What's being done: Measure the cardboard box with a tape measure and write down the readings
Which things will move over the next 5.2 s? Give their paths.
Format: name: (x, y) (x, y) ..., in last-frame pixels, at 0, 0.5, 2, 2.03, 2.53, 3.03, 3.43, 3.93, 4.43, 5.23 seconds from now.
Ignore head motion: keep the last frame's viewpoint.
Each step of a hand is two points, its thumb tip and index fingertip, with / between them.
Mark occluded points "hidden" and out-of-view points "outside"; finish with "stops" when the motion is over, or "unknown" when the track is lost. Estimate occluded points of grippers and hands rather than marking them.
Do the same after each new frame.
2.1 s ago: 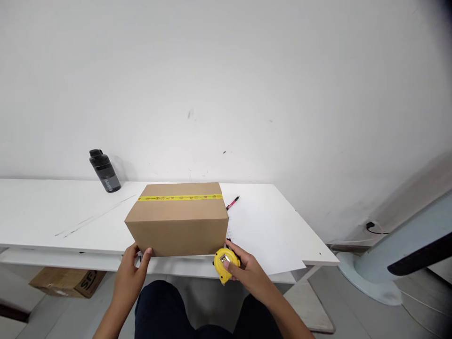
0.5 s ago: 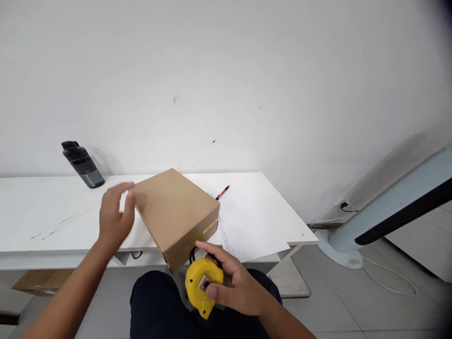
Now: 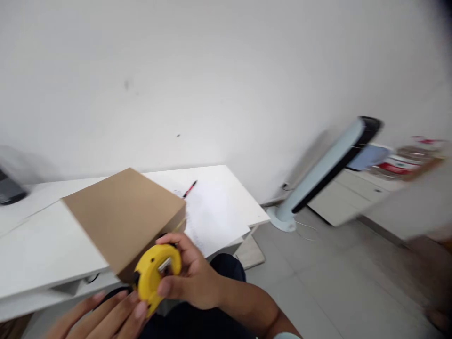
yellow tape measure: (157, 273) (208, 198) (203, 197) (204, 199) (206, 256) (219, 204) (225, 184) (236, 185) stops
red and black pen: (190, 189) (190, 189) (190, 189) (190, 189) (190, 189) (190, 189) (190, 189) (190, 189) (209, 192) (216, 207)
white paper sheet with handwritten numbers: (213, 217) (213, 217) (213, 217) (213, 217) (213, 217) (221, 221) (218, 222) (214, 218) (204, 214) (204, 214)
right hand: (157, 312)/(161, 247) (205, 205)/(210, 184) (205, 203)/(208, 186) (206, 208)/(210, 191) (212, 257)/(215, 239) unknown

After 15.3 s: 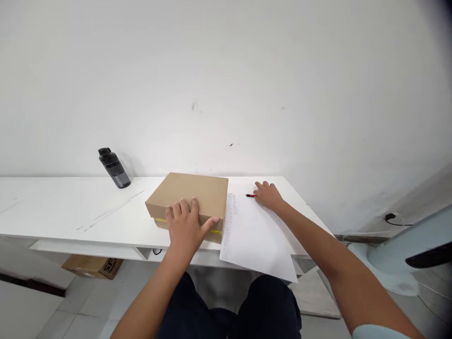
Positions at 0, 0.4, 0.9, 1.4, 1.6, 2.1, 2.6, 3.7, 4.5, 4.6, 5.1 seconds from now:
cardboard box with yellow tape: (189, 204) (194, 207) (194, 207) (194, 207) (194, 207) (194, 207) (194, 207) (195, 207) (197, 214) (203, 215) (201, 214)
yellow tape measure: hidden (270, 212) (265, 269) (232, 259) (247, 220) (252, 212) (248, 212) (268, 250) (282, 243) (275, 240) (221, 259)
red and black pen: (251, 196) (262, 196) stops
left hand: (214, 217)/(193, 199) (243, 250)/(234, 225) (255, 287)/(265, 285) (194, 253)/(198, 254) (155, 207)/(151, 204) (146, 211)/(142, 206) (147, 215)/(150, 207) (243, 247)/(234, 223) (199, 245)/(209, 224) (195, 245)/(206, 227) (200, 276)/(205, 276)
right hand: (256, 196)/(257, 196) (273, 215)/(270, 202) (274, 268)/(261, 253) (223, 265)/(241, 238) (242, 221)/(265, 202) (249, 214)/(259, 196) (243, 215)/(252, 197) (263, 251)/(273, 233) (281, 242)/(290, 231) (275, 239)/(283, 227) (216, 271)/(228, 239)

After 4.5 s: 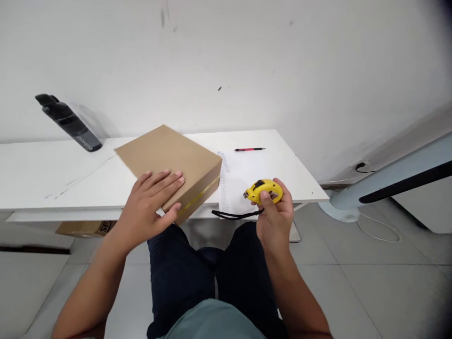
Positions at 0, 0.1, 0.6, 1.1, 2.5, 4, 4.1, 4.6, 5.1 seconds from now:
cardboard box with yellow tape: (172, 171) (179, 171) (176, 170) (176, 170) (176, 170) (164, 165) (155, 164) stops
yellow tape measure: (265, 192) (258, 190) (199, 214) (239, 153) (242, 224) (190, 230) (181, 232) (197, 221) (209, 211)
left hand: (176, 203)/(185, 180) (171, 204)/(183, 183) (176, 232)/(179, 232) (132, 207)/(132, 203) (215, 243)/(216, 241) (132, 207)/(126, 196) (142, 205)/(135, 196) (159, 229)/(138, 210) (147, 229)/(151, 220)
right hand: (264, 190)/(273, 180) (259, 188)/(267, 176) (190, 226)/(204, 191) (241, 154)/(252, 141) (238, 232)/(260, 209) (189, 222)/(196, 194) (177, 227)/(189, 192) (192, 224)/(205, 186) (200, 219)/(220, 183)

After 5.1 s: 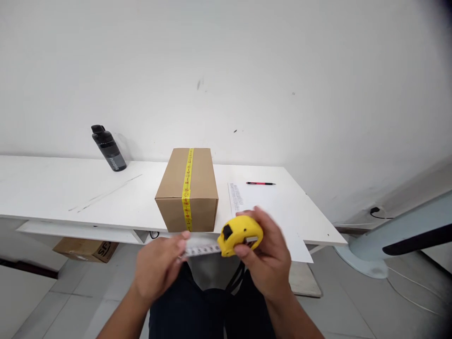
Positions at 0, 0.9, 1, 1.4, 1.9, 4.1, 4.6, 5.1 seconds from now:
yellow tape measure: (240, 235) (231, 185) (232, 184) (233, 185) (235, 185) (239, 178) (236, 179) (236, 182)
red and black pen: (261, 184) (261, 184) (261, 184) (261, 184) (261, 184) (293, 154) (266, 187) (256, 191)
left hand: (178, 247)/(186, 238) (151, 207)/(160, 192) (154, 208)/(160, 193) (156, 207)/(160, 192) (160, 207)/(164, 193) (244, 181)/(235, 175) (242, 184)/(232, 174) (237, 189)/(235, 177)
right hand: (232, 243)/(251, 210) (227, 191)/(239, 177) (227, 192)/(240, 177) (228, 192)/(241, 178) (231, 193)/(245, 180) (294, 169)/(286, 166) (249, 186)/(252, 190) (240, 199)/(246, 205)

